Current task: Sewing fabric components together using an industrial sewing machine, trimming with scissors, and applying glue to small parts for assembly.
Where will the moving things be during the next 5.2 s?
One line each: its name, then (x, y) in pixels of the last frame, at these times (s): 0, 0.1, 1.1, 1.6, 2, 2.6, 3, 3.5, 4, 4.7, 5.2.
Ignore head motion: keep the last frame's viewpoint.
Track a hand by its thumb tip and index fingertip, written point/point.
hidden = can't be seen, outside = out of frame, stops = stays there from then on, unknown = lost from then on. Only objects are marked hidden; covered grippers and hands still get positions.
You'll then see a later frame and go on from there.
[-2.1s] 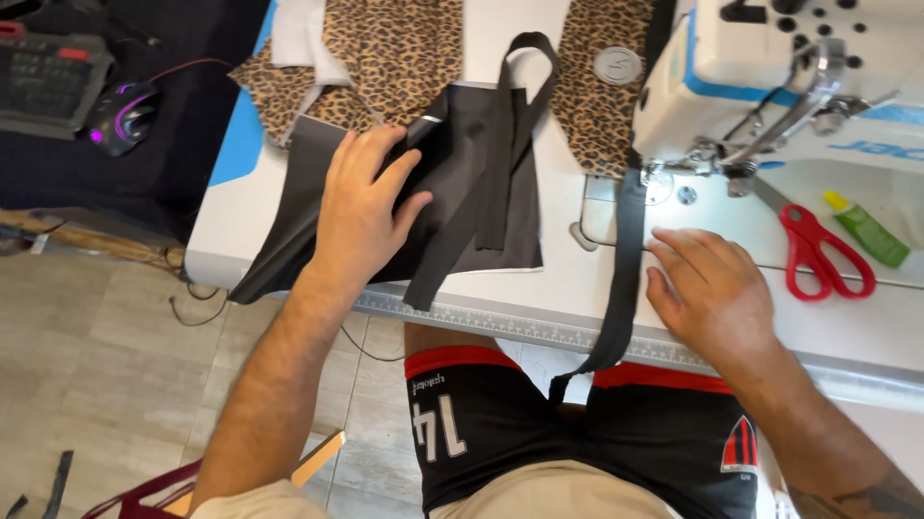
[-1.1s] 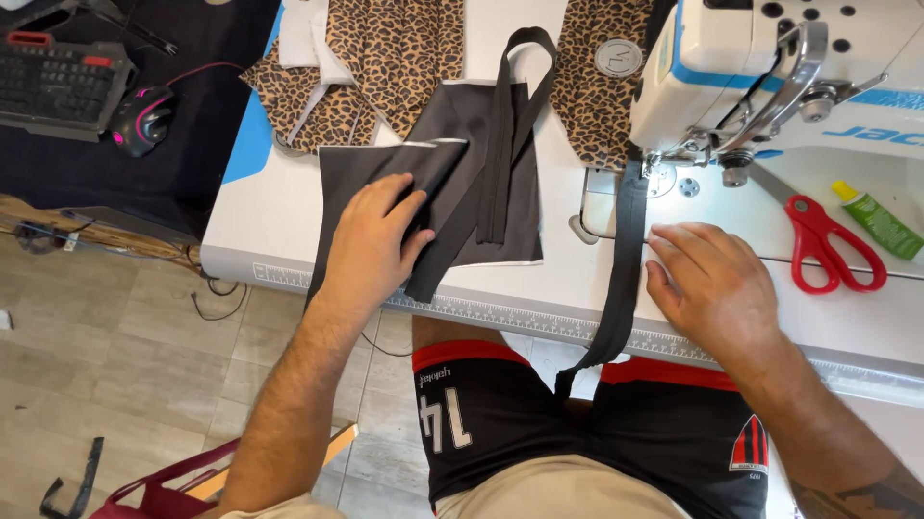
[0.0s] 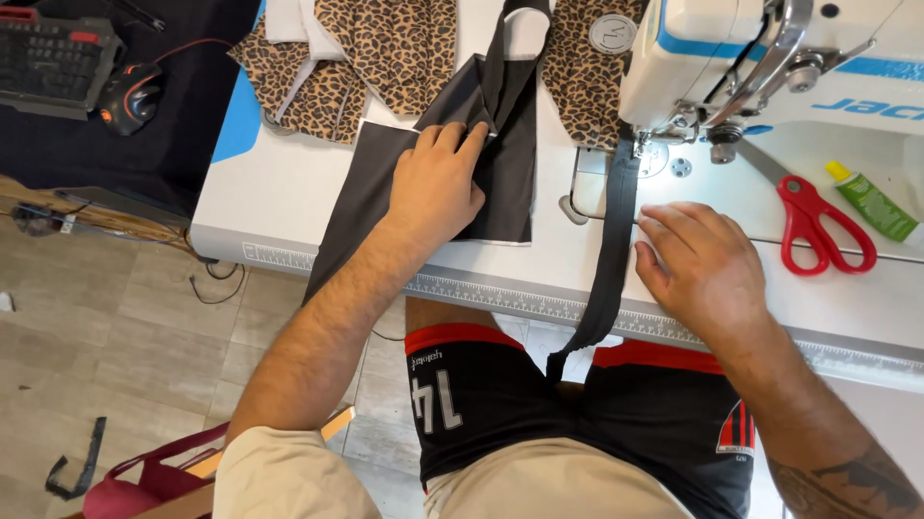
looped black strip: (502, 84) (502, 81) (490, 65) stops
long leopard-print panel: (282, 72) (282, 72) (282, 72) (289, 67) (294, 69) (296, 73) (306, 74) (223, 42) (284, 50) (503, 164) (503, 164)
left hand: (464, 184)/(481, 126) (456, 182)/(479, 121) (323, 85)/(293, 60) (279, 52)/(233, 8) (245, 35)/(251, 35) (258, 69)/(254, 58) (275, 77)/(267, 65) (199, 7)/outside (249, 41)/outside (470, 367)/(476, 357) (361, 329)/(357, 313)
right hand: (641, 237)/(640, 218) (641, 237)/(640, 218) (637, 233)/(637, 219) (635, 232)/(635, 219) (634, 230)/(635, 218) (638, 230)/(637, 215) (639, 230)/(637, 215) (638, 234)/(637, 215) (634, 236)/(634, 217) (627, 231)/(621, 219) (326, 312)/(318, 284)

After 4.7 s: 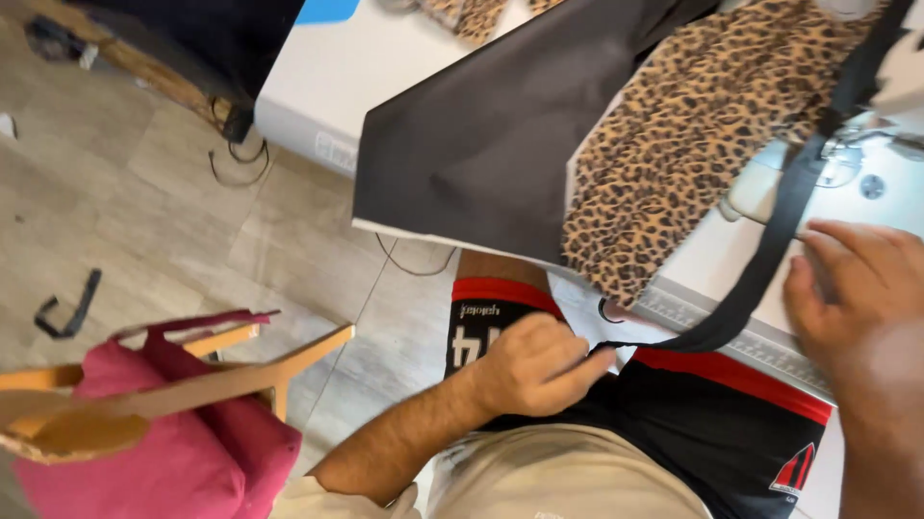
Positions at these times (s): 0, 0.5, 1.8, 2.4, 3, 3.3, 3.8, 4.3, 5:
long leopard-print panel: (671, 151) (671, 151) (671, 151) (671, 151) (671, 151) (671, 151) (683, 145) (686, 115) (727, 176)
small leopard-print piece: hidden hidden hidden (344, 219) (443, 3) outside outside stops
left hand: (590, 354)/(601, 345) (404, 256)/(404, 238) (418, 209)/(415, 196) (342, 231)/(331, 238) (417, 43)/(365, 26) outside (676, 111)/(669, 51) (661, 86)/outside (688, 282)/(634, 192)
right hand: (806, 249)/(804, 233) (447, 247)/(447, 211) (301, 130)/(283, 91) (306, 154)/(259, 80) (657, 348)/(652, 322) (865, 378)/(855, 367) (858, 380)/(859, 366) (869, 377)/(862, 364) outside

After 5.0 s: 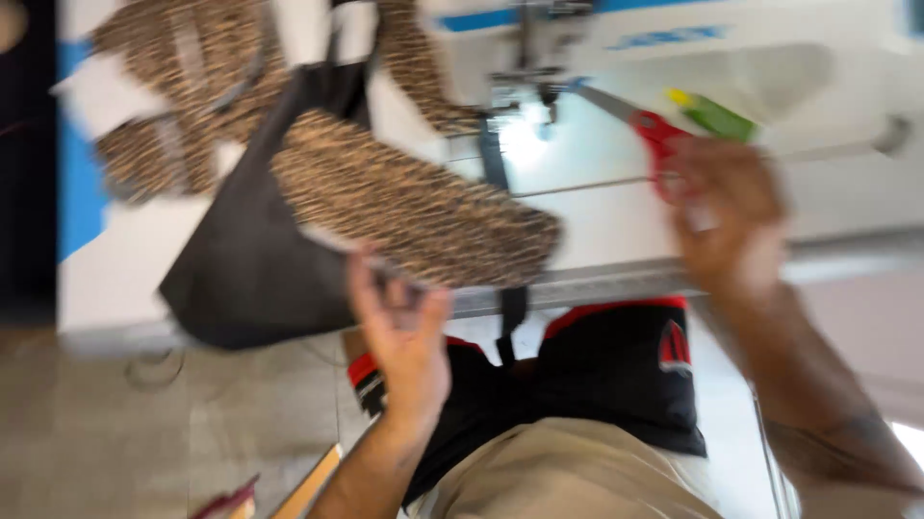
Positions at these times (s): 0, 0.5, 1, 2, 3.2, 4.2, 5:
green glue tube: (718, 118) (711, 104) (744, 130) (699, 271) (661, 324) (729, 295) (731, 231)
yellow glue cap: (679, 98) (683, 90) (729, 95) (691, 234) (595, 330) hidden hidden
round gray and beige patch: (122, 186) (122, 186) (120, 185) (563, 299) (615, 225) stops
left hand: (434, 292)/(351, 256) (164, 213)/(150, 210) (104, 182)/(91, 181) (527, 285)/(541, 274) (600, 330)/(600, 322) (605, 197)/(601, 214) (600, 217)/(593, 183)
right hand: (669, 185)/(669, 167) (701, 130)/(713, 76) (718, 136)/(746, 93) (692, 261)/(710, 248) (647, 327)/(638, 310) (721, 285)/(727, 277) (719, 230)/(718, 215)

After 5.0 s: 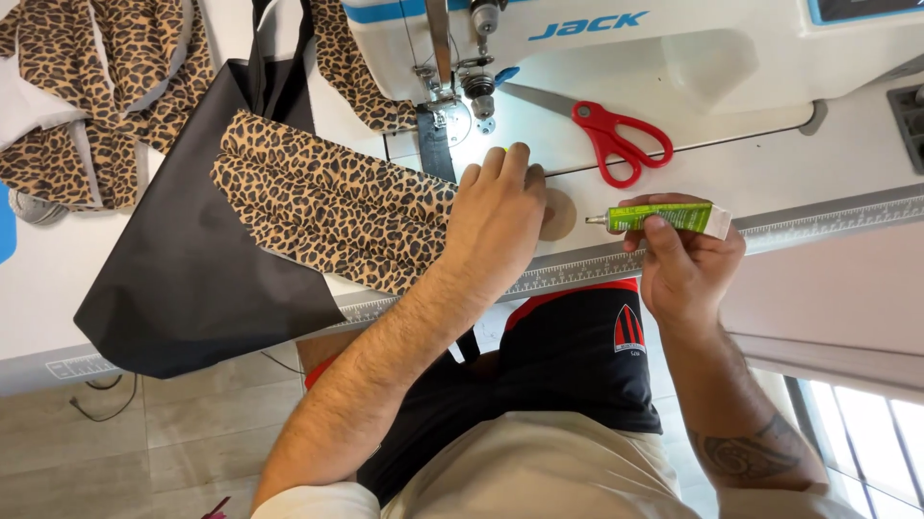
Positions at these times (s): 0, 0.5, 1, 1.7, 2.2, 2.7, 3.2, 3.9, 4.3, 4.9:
green glue tube: (664, 218) (683, 249) (575, 332) (576, 325) (577, 325) (564, 323) (567, 330) (534, 362) (545, 351) (547, 346)
round gray and beige patch: (554, 215) (556, 231) (525, 285) (510, 290) (511, 287) (513, 289) (490, 301) (484, 286) (484, 287) (488, 299)
left hand: (542, 210)/(533, 177) (555, 230)/(558, 206) (500, 301)/(504, 272) (488, 308)/(490, 281) (485, 306)/(485, 280) (490, 308)/(491, 282) (464, 316)/(469, 289) (462, 316)/(455, 284) (461, 319)/(457, 285) (461, 326)/(462, 294)
right hand: (652, 217)/(651, 203) (658, 248)/(658, 226) (544, 314)/(555, 309) (547, 308)/(556, 302) (543, 308)/(551, 305) (543, 304)/(550, 299) (539, 316)/(549, 302) (514, 346)/(521, 331) (523, 346)/(525, 329) (528, 325)/(536, 320)

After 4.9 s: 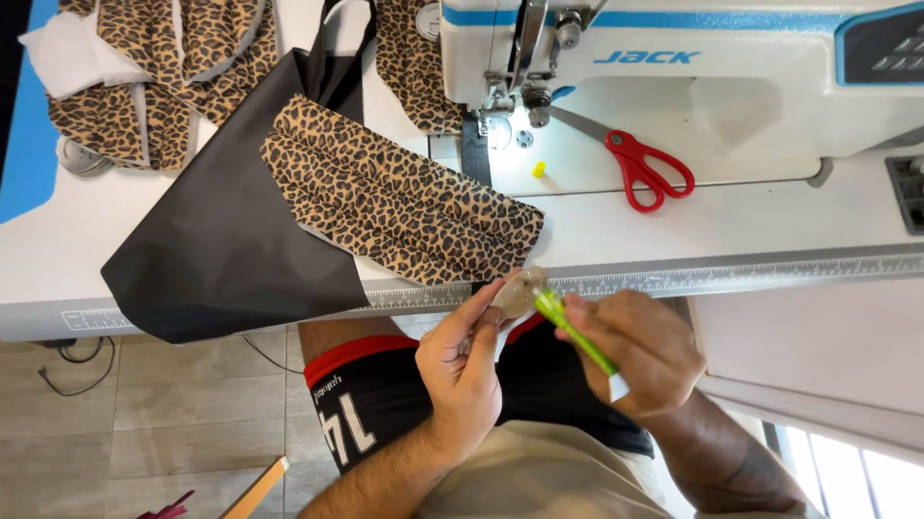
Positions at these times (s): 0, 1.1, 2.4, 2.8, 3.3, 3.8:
green glue tube: (577, 337) (800, 311) (598, 320) (592, 333) (599, 348) (603, 357)
yellow glue cap: (539, 170) hidden (520, 336) (519, 343) (531, 355) (555, 357)
round gray and beige patch: (518, 293) (594, 227) stops
left hand: (491, 315)/(496, 283) (535, 175)/(553, 159) (535, 351)/(523, 341) (526, 348)/(520, 354) (540, 360)/(532, 354) (564, 365)/(549, 360)
right hand: (559, 318)/(571, 311) (794, 309)/(780, 294) (583, 324)/(583, 304) (578, 336)/(576, 320) (586, 345)/(577, 331) (596, 348)/(588, 339)

